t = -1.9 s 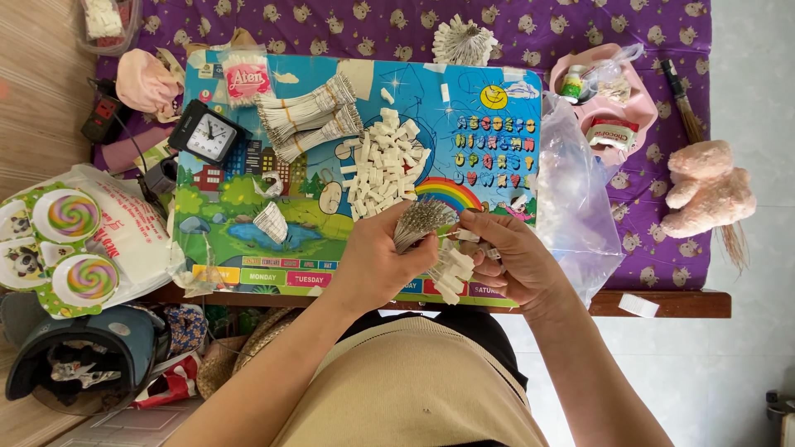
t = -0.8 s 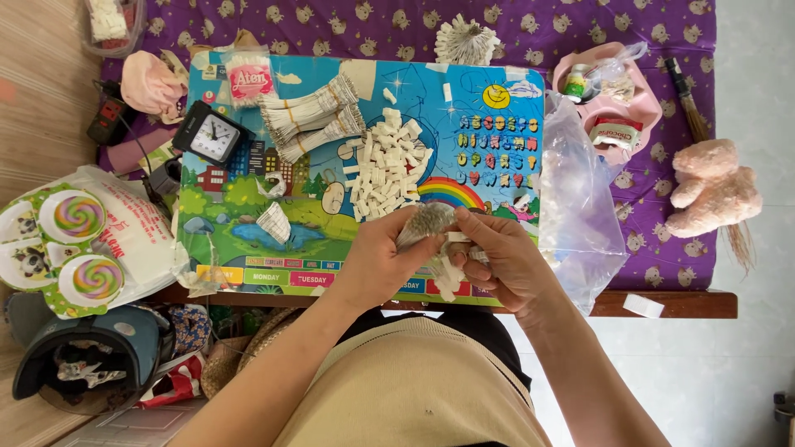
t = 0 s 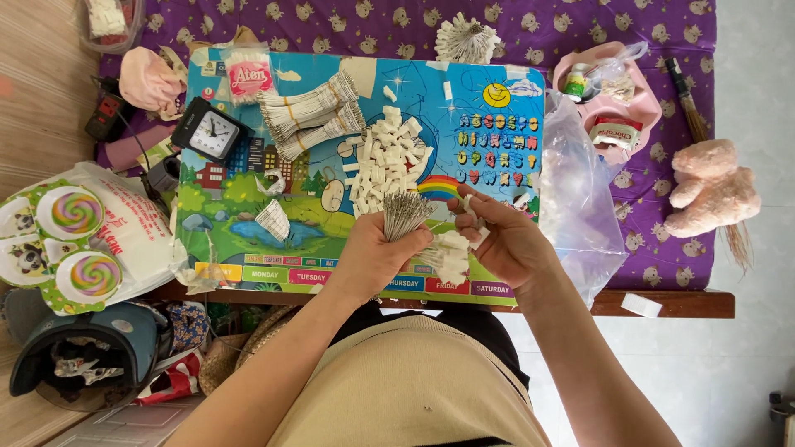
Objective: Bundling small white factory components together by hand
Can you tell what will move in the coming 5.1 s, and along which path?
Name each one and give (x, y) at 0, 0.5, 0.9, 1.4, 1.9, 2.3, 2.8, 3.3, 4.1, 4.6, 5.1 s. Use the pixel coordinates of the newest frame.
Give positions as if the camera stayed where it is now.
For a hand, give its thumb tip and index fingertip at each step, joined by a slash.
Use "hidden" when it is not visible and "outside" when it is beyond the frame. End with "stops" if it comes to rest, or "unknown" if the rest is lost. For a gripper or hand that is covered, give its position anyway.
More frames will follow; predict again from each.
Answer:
left hand: (428, 238)/(428, 239) (426, 234)/(428, 242) (427, 234)/(429, 246) (428, 222)/(432, 226) (431, 235)/(430, 239) (432, 230)/(429, 233) (424, 233)/(420, 234) (423, 230)/(421, 238) (429, 218)/(427, 219) (424, 227)/(411, 231) (433, 233)/(427, 228)
right hand: (474, 205)/(460, 190) (472, 213)/(456, 196) (463, 212)/(450, 196) (454, 216)/(446, 200) (477, 214)/(467, 194) (452, 222)/(441, 211) (466, 212)/(454, 199) (460, 205)/(452, 210) (486, 197)/(464, 192) (484, 208)/(454, 199) (483, 214)/(463, 223)

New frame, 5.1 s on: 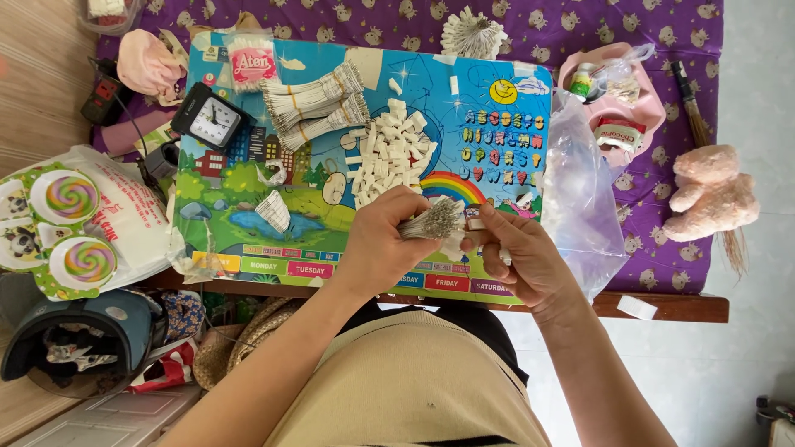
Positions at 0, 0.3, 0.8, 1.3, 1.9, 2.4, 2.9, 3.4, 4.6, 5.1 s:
bundle of white wires with metal tips: (435, 223) (441, 227) (438, 223) (437, 220) (436, 225) (433, 216) (428, 228) (428, 234) (442, 238) (444, 239)
left hand: (441, 229)/(435, 224) (447, 236)/(447, 225) (445, 237)/(440, 223) (444, 233)/(440, 220) (437, 240)/(437, 235) (443, 227)/(444, 220) (438, 226)/(437, 226) (440, 235)/(442, 225) (450, 239)/(442, 241) (447, 243)/(443, 241)
right hand: (491, 210)/(470, 219) (479, 212)/(464, 219) (484, 210)/(467, 222) (477, 212)/(462, 224) (468, 220)/(456, 233) (468, 217)/(458, 230) (486, 218)/(477, 200) (479, 230)/(473, 198) (464, 249)/(463, 228) (461, 245)/(458, 230)

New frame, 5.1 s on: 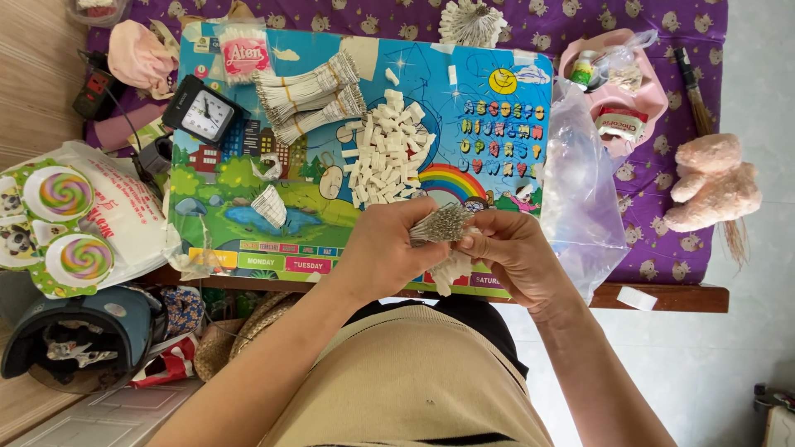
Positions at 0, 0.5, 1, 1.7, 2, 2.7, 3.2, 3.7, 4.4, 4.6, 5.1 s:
bundle of white wires with metal tips: (442, 236) (385, 204) (330, 229) (329, 219) (342, 213) (398, 219) (397, 220) (401, 219) (410, 225) (411, 226) (396, 215)
handful of small white plastic connectors: hidden hidden hidden hidden hidden (435, 192) (452, 223) (472, 229) (468, 230) (462, 232) (477, 217)
left hand: (446, 240)/(441, 238) (395, 208)/(388, 224) (334, 215)/(335, 226) (332, 205)/(331, 216) (344, 197)/(344, 197) (411, 216)/(417, 218) (404, 218)/(404, 216) (406, 220)/(405, 225) (414, 227)/(420, 219) (412, 225)/(419, 219) (410, 220)/(409, 211)
right hand: (459, 241)/(457, 226) (434, 245)/(422, 232) (410, 101)/(420, 64) (386, 117)/(386, 111) (392, 96)/(399, 110) (433, 164)/(403, 145) (441, 196)/(424, 181) (454, 215)/(456, 180) (447, 225)/(454, 183) (439, 223)/(448, 187) (475, 197)/(460, 173)

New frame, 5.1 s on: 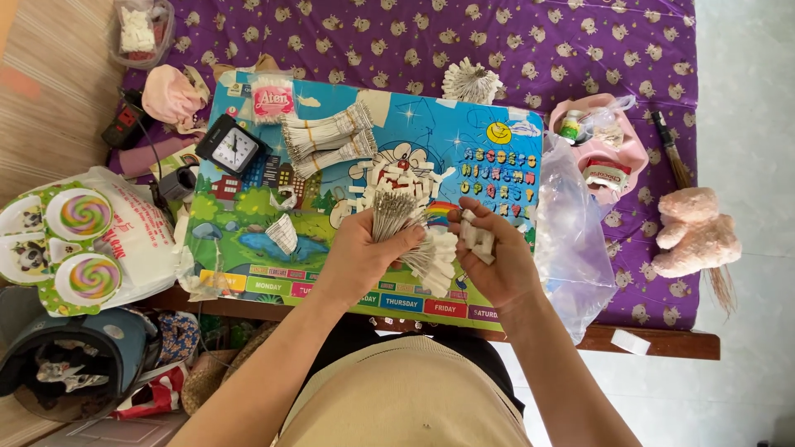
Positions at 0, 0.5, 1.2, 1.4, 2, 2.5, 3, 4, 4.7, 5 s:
bundle of white wires with metal tips: (407, 231) (415, 240) (426, 247) (429, 248) (421, 244) (418, 243) (415, 235) (425, 243) (427, 239) (423, 231)
handful of small white plastic connectors: (477, 240) (482, 250) (478, 258) (475, 260) (456, 262) (448, 265) (492, 234) (479, 251) (474, 248) (497, 234)
left hand: (420, 235)/(419, 229) (422, 236)/(424, 231) (435, 247)/(433, 248) (439, 248)/(437, 247) (438, 239)/(440, 242) (437, 236)/(436, 241) (418, 235)/(418, 234) (431, 245)/(429, 246) (441, 233)/(436, 236) (427, 230)/(429, 232)
right hand: (475, 221)/(462, 201) (462, 229)/(459, 216) (474, 217)/(459, 216) (468, 218)/(454, 220) (454, 209)/(448, 221) (440, 213)/(440, 221) (496, 209)/(480, 200) (471, 216)/(462, 219) (455, 216)/(452, 221) (500, 203)/(476, 200)

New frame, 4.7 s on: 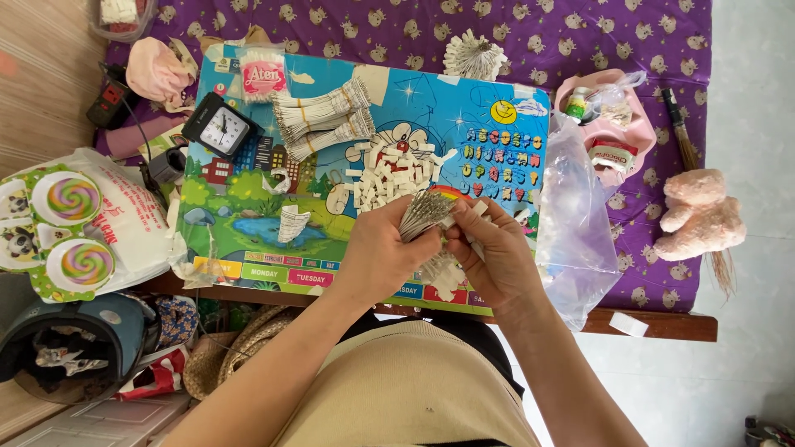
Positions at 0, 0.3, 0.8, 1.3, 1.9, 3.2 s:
bundle of white wires with metal tips: (429, 231) (425, 222) (423, 225) (424, 230) (423, 228) (403, 198)
handful of small white plastic connectors: (477, 238) (501, 224) (486, 236) (482, 244) (485, 247) (494, 237)
left hand: (443, 225)/(438, 228) (428, 221)/(431, 223) (435, 229)/(429, 233) (432, 235)/(428, 234) (425, 234)/(425, 238) (420, 222)/(420, 217)
right hand: (458, 205)/(455, 209) (506, 191)/(480, 188) (488, 195)/(470, 208) (475, 206)/(458, 212) (472, 213)/(456, 209) (489, 217)/(480, 203)

